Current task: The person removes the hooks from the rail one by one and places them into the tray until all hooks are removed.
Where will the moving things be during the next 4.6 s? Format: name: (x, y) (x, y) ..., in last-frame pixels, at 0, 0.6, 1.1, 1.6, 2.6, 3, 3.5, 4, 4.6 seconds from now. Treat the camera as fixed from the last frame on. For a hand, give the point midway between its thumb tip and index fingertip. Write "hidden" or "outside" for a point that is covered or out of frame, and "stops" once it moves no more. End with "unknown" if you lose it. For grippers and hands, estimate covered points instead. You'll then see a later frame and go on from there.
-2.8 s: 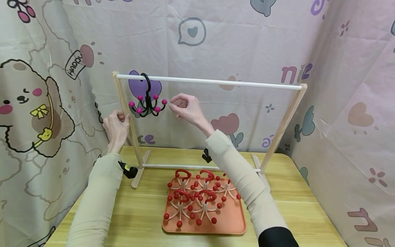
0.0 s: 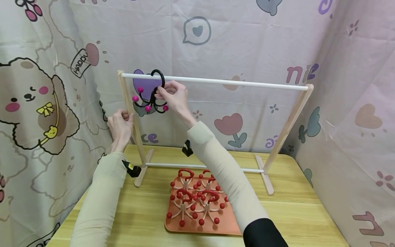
black hook with pink ball tips: (153, 97) (182, 127) (217, 153) (233, 178) (237, 200) (236, 205) (234, 208) stops
right hand: (154, 88) (186, 121) (224, 149) (241, 176) (244, 197) (243, 201) (241, 204) (240, 206) (241, 207)

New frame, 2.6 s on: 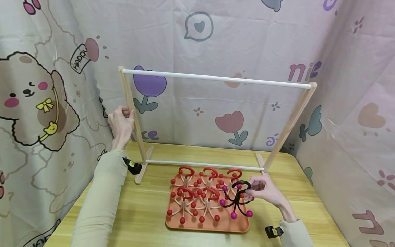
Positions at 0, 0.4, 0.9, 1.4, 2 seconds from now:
black hook with pink ball tips: (238, 198) (237, 203) (235, 206) stops
right hand: (245, 195) (244, 199) (242, 201) (241, 204) (242, 205)

